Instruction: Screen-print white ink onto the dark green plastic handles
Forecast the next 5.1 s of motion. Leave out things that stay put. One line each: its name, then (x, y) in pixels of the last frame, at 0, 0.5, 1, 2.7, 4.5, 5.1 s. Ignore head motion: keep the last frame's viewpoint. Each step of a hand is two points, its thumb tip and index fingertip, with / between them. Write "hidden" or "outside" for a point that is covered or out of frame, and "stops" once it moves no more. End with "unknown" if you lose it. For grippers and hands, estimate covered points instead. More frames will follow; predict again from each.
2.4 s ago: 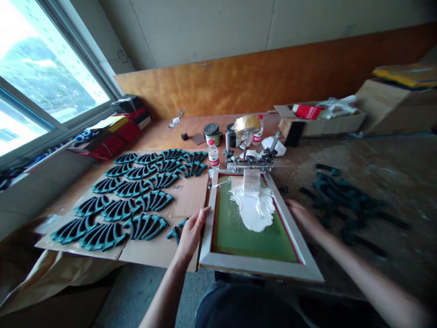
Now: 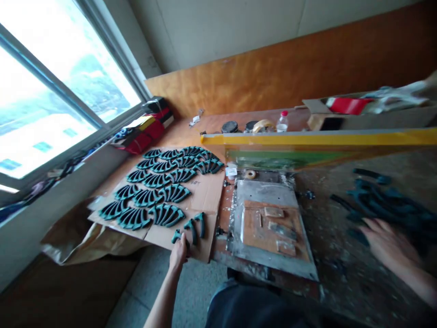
screen printing frame with green mesh: (300, 150) (300, 150) (272, 213) (286, 150) (269, 224) (262, 222)
ink squeegee: hidden hidden (270, 179) (270, 179) (270, 179) (272, 229)
dark green plastic handle: (180, 239) hidden hidden hidden (188, 231) (188, 231)
dark green plastic handle: (362, 228) (274, 220) hidden (274, 221) (182, 237) (182, 237)
right hand: (362, 232)/(353, 225) (278, 221)/(271, 216) (311, 204)/(301, 205) (288, 212)/(294, 213) (307, 209)/(295, 201) (284, 230)/(279, 235)

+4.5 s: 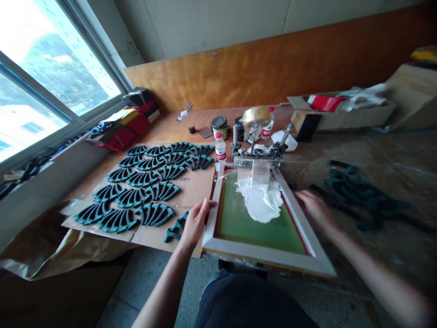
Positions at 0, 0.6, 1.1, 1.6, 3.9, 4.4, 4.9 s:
screen printing frame with green mesh: (258, 214) (251, 213) (252, 213) (277, 143) (274, 150) (274, 150) (265, 210)
ink squeegee: (260, 176) (263, 218) (257, 194) hidden hidden (266, 140) (266, 140)
bunch of dark green handles: (183, 221) (183, 221) (183, 221) hidden (196, 178) (197, 173) (198, 174)
dark green plastic handle: (177, 229) (177, 229) (177, 229) hidden (188, 178) stops
dark green plastic handle: (172, 235) (172, 235) (172, 235) hidden (182, 180) stops
dark green plastic handle: hidden hidden hidden (263, 211) (176, 183) stops
left hand: (208, 201)/(216, 202) (217, 215)/(217, 208) (218, 214)/(215, 206) (202, 148)/(213, 152) (202, 184)/(197, 181) (203, 167)/(202, 165) (210, 184)/(218, 186)
right hand: (292, 198)/(282, 191) (272, 219)/(268, 224) (262, 203)/(252, 193) (277, 197)/(283, 197) unknown

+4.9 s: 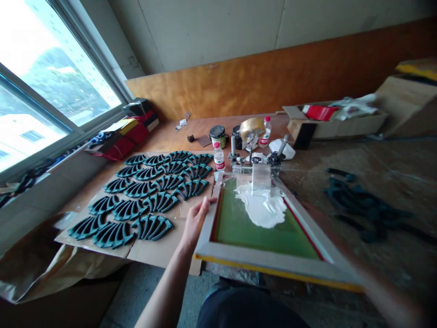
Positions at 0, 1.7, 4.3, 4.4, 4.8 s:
screen printing frame with green mesh: (265, 223) (258, 159) hidden hidden (257, 158)
dark green plastic handle: hidden hidden (392, 225) (389, 228) (401, 230)
left hand: (209, 198)/(217, 199) (204, 166)/(212, 167) unknown

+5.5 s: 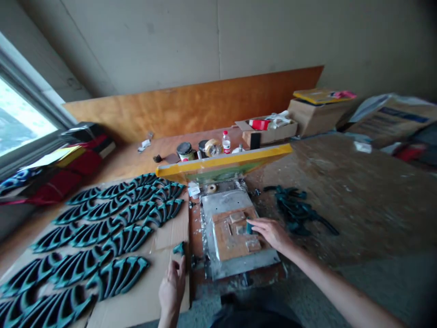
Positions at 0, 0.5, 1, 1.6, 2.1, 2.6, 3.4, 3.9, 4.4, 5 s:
screen printing frame with green mesh: (222, 168) (222, 168) (233, 225) (231, 230) (231, 229) (235, 182) (228, 165) (228, 165) (233, 224) (226, 227)
ink squeegee: hidden hidden (228, 190) (238, 228) (239, 229) (222, 170) (222, 170) (222, 170) (222, 170) (240, 232)
dark green plastic handle: (253, 228) (237, 225) hidden hidden hidden (241, 224) (163, 265) (172, 264) stops
dark green plastic handle: hidden hidden hidden hidden hidden hidden (283, 191) (253, 208) hidden hidden
left hand: (180, 266)/(182, 266) (182, 211)/(185, 214) (184, 228)/(192, 225) (201, 245)/(197, 235) (202, 243)/(197, 234) (171, 190)/(183, 187) (173, 260)/(173, 271) (173, 213)/(179, 218) (185, 223)/(192, 225) (202, 241)/(197, 232)
right hand: (254, 226)/(246, 221) (239, 225)/(230, 222) unknown

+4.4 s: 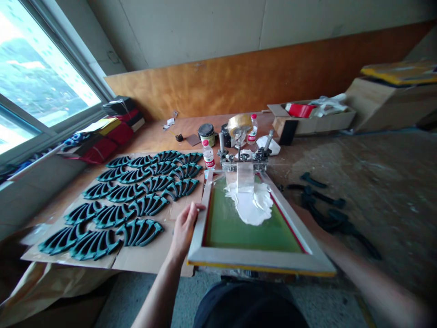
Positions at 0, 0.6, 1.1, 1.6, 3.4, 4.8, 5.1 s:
screen printing frame with green mesh: (249, 217) (240, 218) (245, 221) (262, 159) (250, 221) (255, 187) (255, 150)
ink squeegee: (245, 177) (256, 227) (249, 204) (248, 160) stops
dark green plastic handle: hidden hidden hidden (257, 218) (174, 243) stops
left hand: (197, 203)/(204, 206) (211, 222)/(208, 213) (212, 221)/(206, 212) (184, 165)/(198, 164) (197, 209)/(205, 207) unknown
right hand: (279, 206)/(280, 203) (266, 223)/(261, 229) (253, 213)/(245, 206) (265, 202)/(270, 203) (281, 205)/(280, 199) (273, 176)/(273, 175) (257, 215)/(260, 216)

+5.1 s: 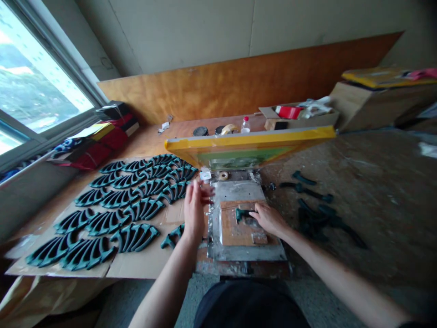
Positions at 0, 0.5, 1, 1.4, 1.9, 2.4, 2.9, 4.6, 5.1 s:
screen printing frame with green mesh: (244, 149) (244, 149) (244, 149) (247, 167) (237, 217) (237, 217) (241, 218) (242, 150) (242, 150)
ink squeegee: (236, 159) (236, 159) (236, 159) (236, 159) (233, 202) (235, 224) (242, 183) hidden hidden
dark green plastic handle: (188, 232) (188, 232) (188, 232) (188, 232) (188, 232) (188, 232) hidden (187, 234) (188, 214)
dark green plastic handle: (178, 232) (178, 232) (178, 232) (178, 232) (178, 232) (178, 232) hidden (178, 238) (179, 215)
dark green plastic handle: (169, 241) (169, 241) (169, 241) (169, 241) (169, 241) (169, 241) (169, 241) (167, 245) (167, 219)
dark green plastic handle: (246, 214) (163, 251) (162, 256) (162, 256) (162, 256) (162, 256) (162, 256) (160, 254) (158, 226)
dark green plastic handle: hidden (303, 199) (273, 203) (246, 216) hidden hidden hidden (154, 265) (154, 233)
left hand: (202, 186)/(209, 186) (170, 243)/(174, 252) unknown
right hand: (251, 214)/(254, 215) (300, 199)/(293, 196) (280, 208)/(274, 201) (258, 213)/(251, 213) (243, 202)/(240, 200) (253, 218)/(246, 221) (248, 174)/(246, 161) unknown

